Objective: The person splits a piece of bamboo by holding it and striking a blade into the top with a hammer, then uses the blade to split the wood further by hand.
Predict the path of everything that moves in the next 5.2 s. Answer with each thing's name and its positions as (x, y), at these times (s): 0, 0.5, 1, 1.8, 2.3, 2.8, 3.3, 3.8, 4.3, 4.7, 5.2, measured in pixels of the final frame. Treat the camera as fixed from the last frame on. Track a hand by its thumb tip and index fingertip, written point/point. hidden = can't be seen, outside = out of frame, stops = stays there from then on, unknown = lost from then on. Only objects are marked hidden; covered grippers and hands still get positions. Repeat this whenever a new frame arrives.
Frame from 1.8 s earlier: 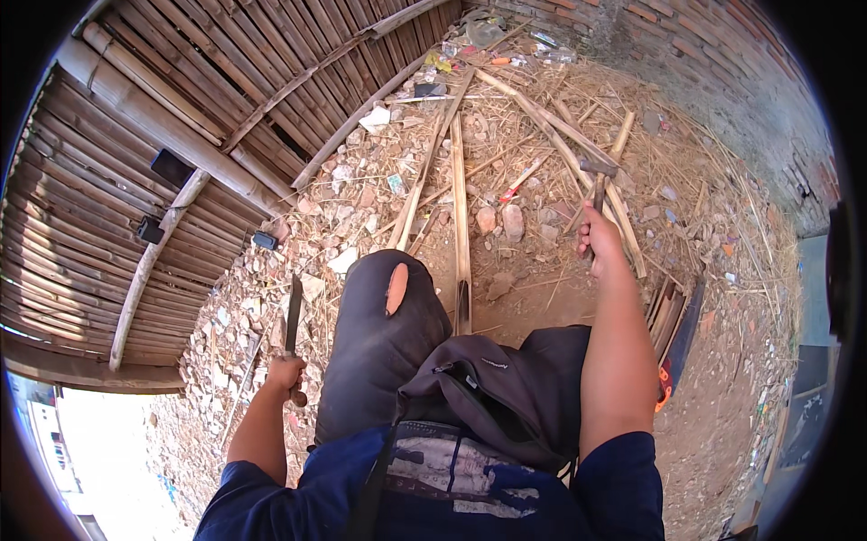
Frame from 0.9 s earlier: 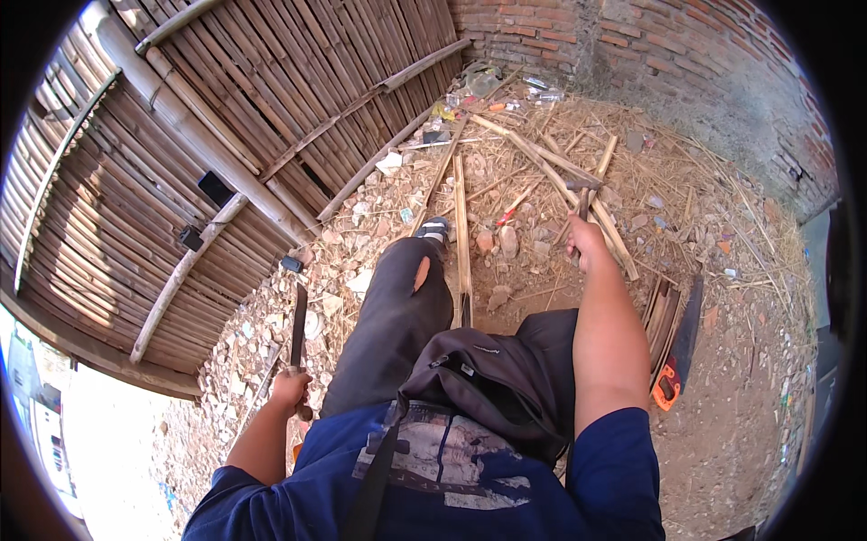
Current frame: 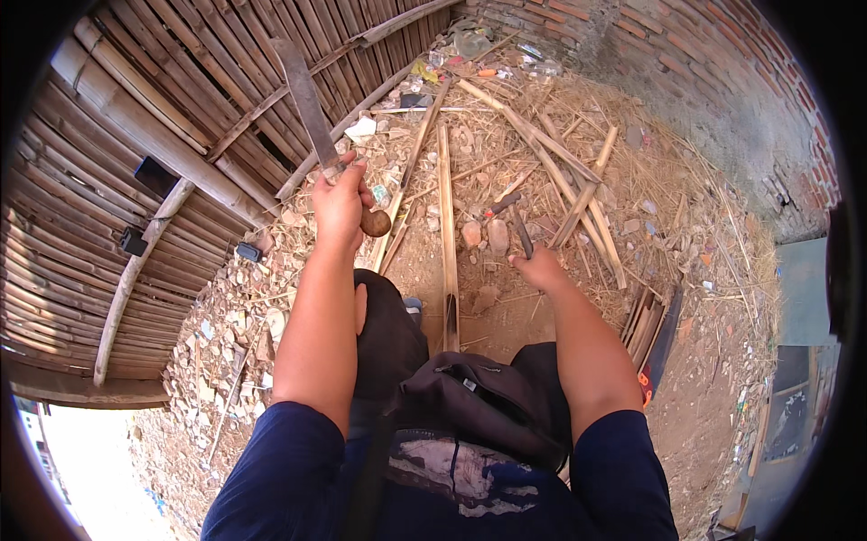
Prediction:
machete with wooden handle: (318, 133) (316, 147) (315, 147) (390, 57) (397, 16) outside outside outside outside hidden hidden
hammer with wooden handle: (520, 227) (462, 242) (463, 246) (506, 162) (505, 161) (535, 126) outside outside outside outside hidden
long half-split bamboo piece: (448, 237) (448, 237) (449, 220) (462, 113) (457, 94) (449, 61) (482, 33) outside (436, 2) outside hidden
left hand: (360, 163)/(355, 154) (350, 171)/(349, 172) (348, 175)/(347, 176) (438, 104)/(415, 106) (449, 61)/(426, 64) (442, 42)/(421, 44) (477, 31)/(457, 28) outside unknown
right hand: (513, 258)/(529, 259) (459, 272)/(475, 262) (457, 276)/(468, 269) (474, 190)/(487, 186) (473, 184)/(486, 176) (483, 149)/(503, 144) outside (474, 2)/outside (428, 41)/(448, 34) (460, 35)/(479, 34) unknown

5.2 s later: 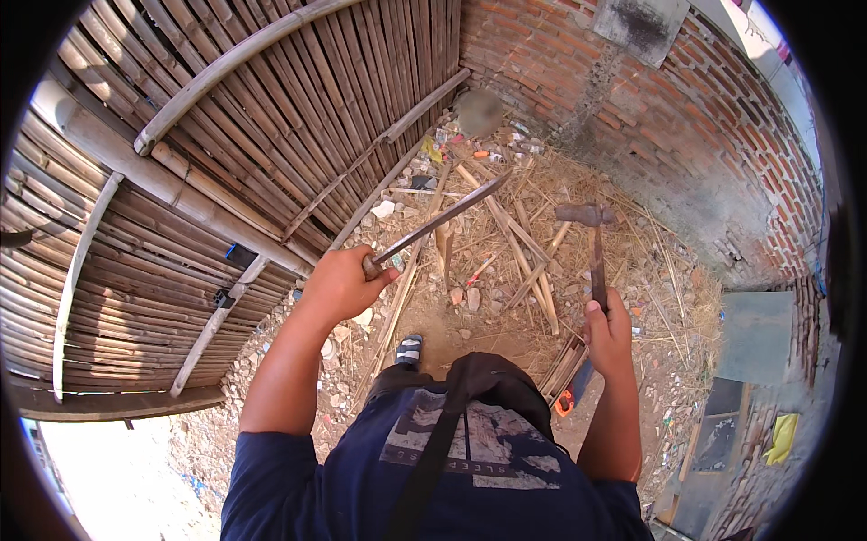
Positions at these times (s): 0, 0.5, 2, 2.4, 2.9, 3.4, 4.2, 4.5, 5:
machete with wooden handle: (427, 229) (435, 248) (401, 223) (395, 222) (394, 228) (392, 234) (384, 229) stops
hammer with wooden handle: (597, 257) (558, 255) (490, 225) (495, 224) (587, 166) (483, 222) (523, 203) (539, 178) (501, 206)
long half-split bamboo piece: (444, 241) (453, 261) (417, 234) (412, 232) (415, 231) (417, 227) (408, 223) stops
left hand: (398, 274)/(370, 270) (389, 285)/(371, 280) (363, 255)/(344, 250) (356, 255)/(342, 246) (336, 267)/(331, 254) stops
right hand: (590, 302)/(586, 304) (572, 301)/(576, 288) (504, 269)/(522, 259) (504, 266)/(523, 266) (548, 236)/(560, 234) (503, 259)/(519, 252) (505, 249)/(521, 245) (516, 232)/(531, 238) (491, 247)/(508, 244)

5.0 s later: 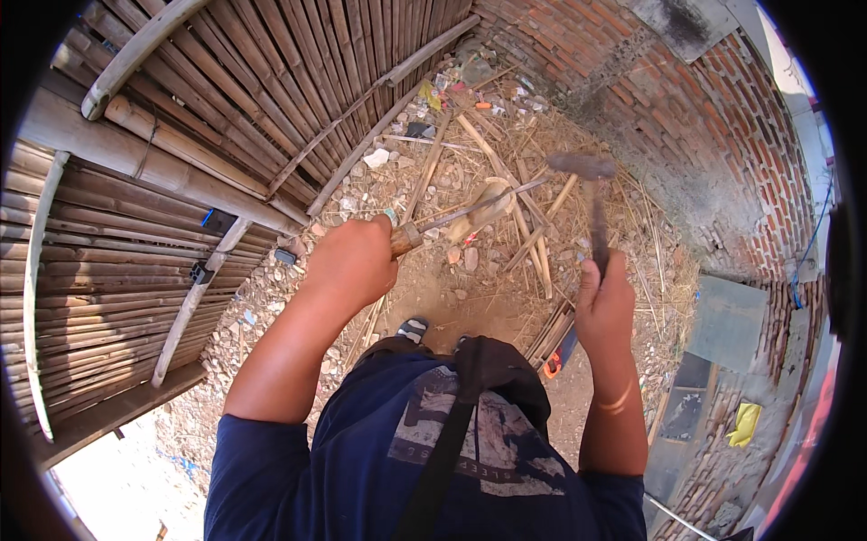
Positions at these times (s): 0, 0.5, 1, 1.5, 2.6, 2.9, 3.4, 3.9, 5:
machete with wooden handle: (447, 218) (445, 218) (430, 198) (438, 197) (444, 197) (455, 212) (451, 206) (452, 210) (447, 218)
hammer with wooden handle: (597, 216) (559, 220) (588, 206) (628, 200) (630, 179) (566, 193) (612, 191) (621, 211) (607, 208)
long half-split bamboo piece: (484, 210) (481, 207) (461, 185) (467, 187) (474, 183) (487, 202) (479, 195) (481, 199) (480, 205)
left hand: (382, 259)/(374, 243) (381, 257)/(375, 242) (367, 243)/(363, 233) (374, 242)/(369, 233) (423, 223)/(390, 201) (405, 201)/(384, 193) (389, 205)/(379, 194) (393, 209)/(385, 213) (393, 215)/(376, 198)
right hand: (586, 263)/(597, 257) (567, 260)/(578, 260) (593, 247)/(600, 249) (608, 257)/(598, 248) (624, 234)/(607, 229) (575, 234)/(573, 236) (601, 245)/(596, 243) (595, 252)/(596, 247) (593, 251)/(589, 254)

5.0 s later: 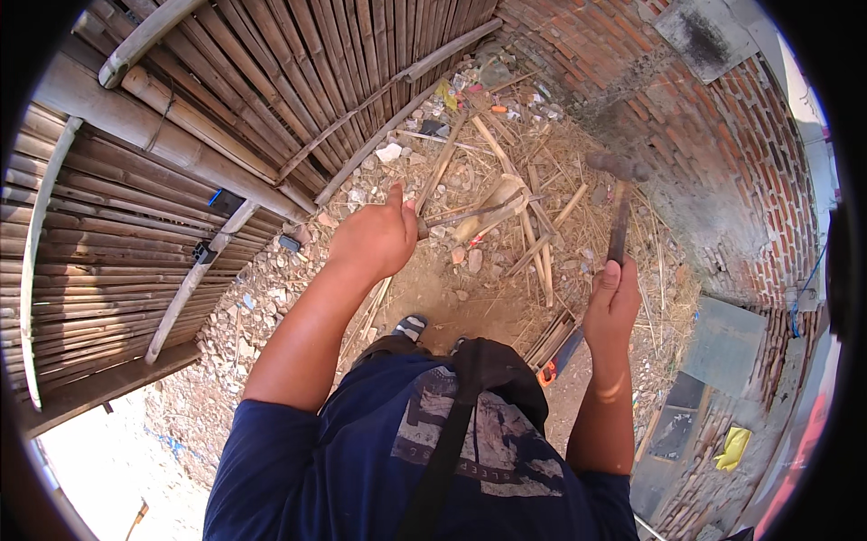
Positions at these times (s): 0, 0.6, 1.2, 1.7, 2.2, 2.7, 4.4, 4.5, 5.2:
hammer with wooden handle: (620, 220) (557, 234) (603, 205) (647, 215) (601, 227) (538, 234) (615, 214) (590, 216) (606, 198)
long half-split bamboo piece: (494, 206) (495, 198) (485, 191) (486, 191) (488, 197) (491, 205) (483, 183) (487, 183) (491, 189)
left hand: (407, 207)/(391, 189) (406, 198)/(391, 187) (394, 196)/(385, 190) (397, 199)/(388, 195) (402, 205)/(392, 207) (401, 202)/(392, 204) (398, 195)/(390, 205) (400, 195)/(392, 207) (408, 200)/(399, 211)
right hand: (603, 262)/(598, 265) (557, 270)/(566, 272) (595, 253)/(596, 252) (604, 254)/(600, 252) (578, 262)/(577, 264) (547, 272)/(551, 272) (588, 251)/(586, 248) (571, 251)/(573, 250) (591, 244)/(590, 243)

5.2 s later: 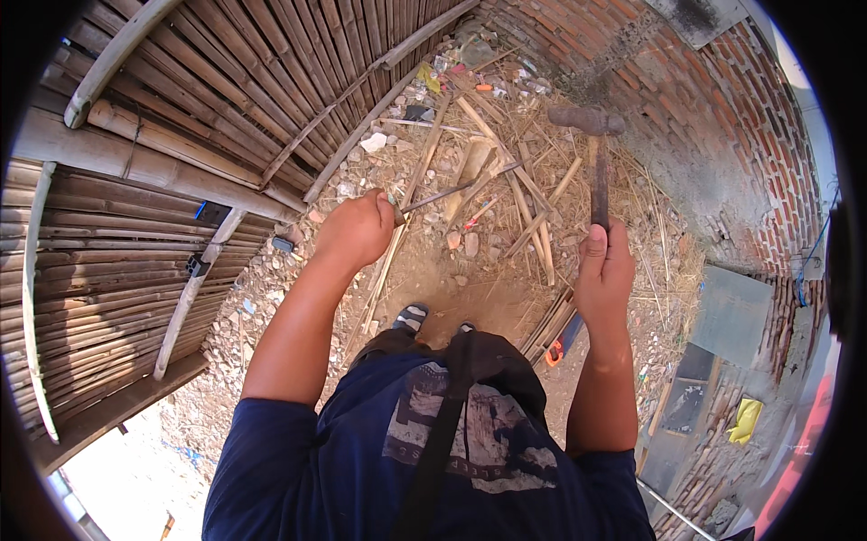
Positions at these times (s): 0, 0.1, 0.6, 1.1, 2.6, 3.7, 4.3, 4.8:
machete with wooden handle: (443, 193) (452, 195) (469, 205) (481, 208) (499, 220) (493, 221) stops
hammer with wooden handle: (597, 179) (585, 198) (570, 246) (567, 249) (617, 282) (608, 272) (568, 275) (568, 266)
long half-split bamboo piece: (473, 176) (483, 179) (505, 194) (519, 200) (524, 216) stops
left hand: (385, 197)/(378, 208) (391, 196)/(383, 208) (414, 195)/(407, 201) (435, 187)/(428, 186) (453, 192)/(449, 188) (448, 194)/(442, 190) stops
right hand: (584, 230)/(583, 228) (570, 242)/(574, 238) (581, 290)/(572, 287) (571, 286)/(570, 283) (589, 317)/(582, 314) (596, 314)/(585, 316) (573, 312)/(567, 312) (571, 304)/(567, 308)

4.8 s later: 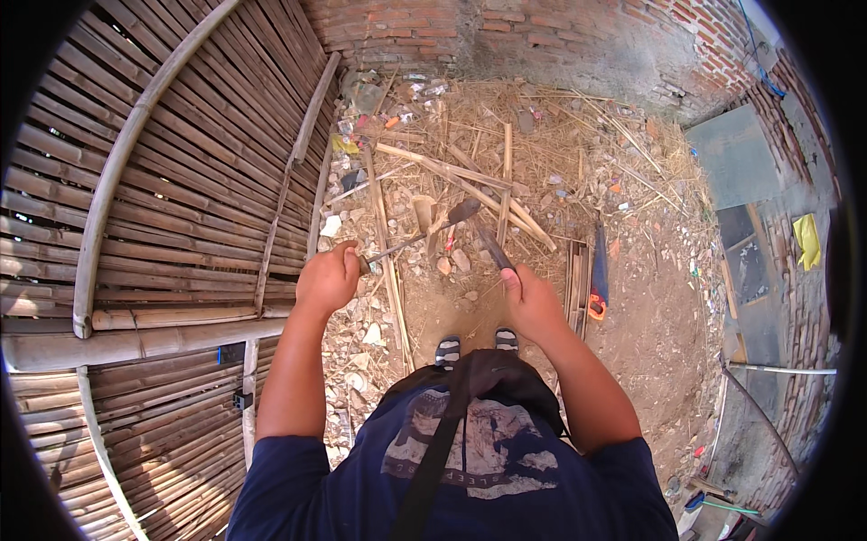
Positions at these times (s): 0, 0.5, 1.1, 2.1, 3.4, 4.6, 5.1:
machete with wooden handle: (400, 246) (398, 251) (431, 274) (408, 244) (395, 248) (399, 247) (407, 246)
hammer with wooden handle: (486, 238) (505, 221) (549, 227) (496, 237) (473, 238) (498, 201) (470, 231)
long half-split bamboo piece: (427, 222) (429, 228) (460, 264) (430, 216) (419, 214) (415, 212) (423, 208)
left hand: (348, 252)/(350, 248) (349, 255)/(351, 250) (378, 277)/(384, 275) (357, 261)/(356, 275) (352, 262)/(350, 274) (358, 267)/(357, 280) (366, 263)/(363, 277)
right hand: (508, 269)/(516, 273) (525, 262)/(531, 270) (547, 276)/(541, 284) (513, 264)/(525, 271) (491, 263)/(502, 272) (493, 244)/(501, 255) (483, 249)/(494, 260)

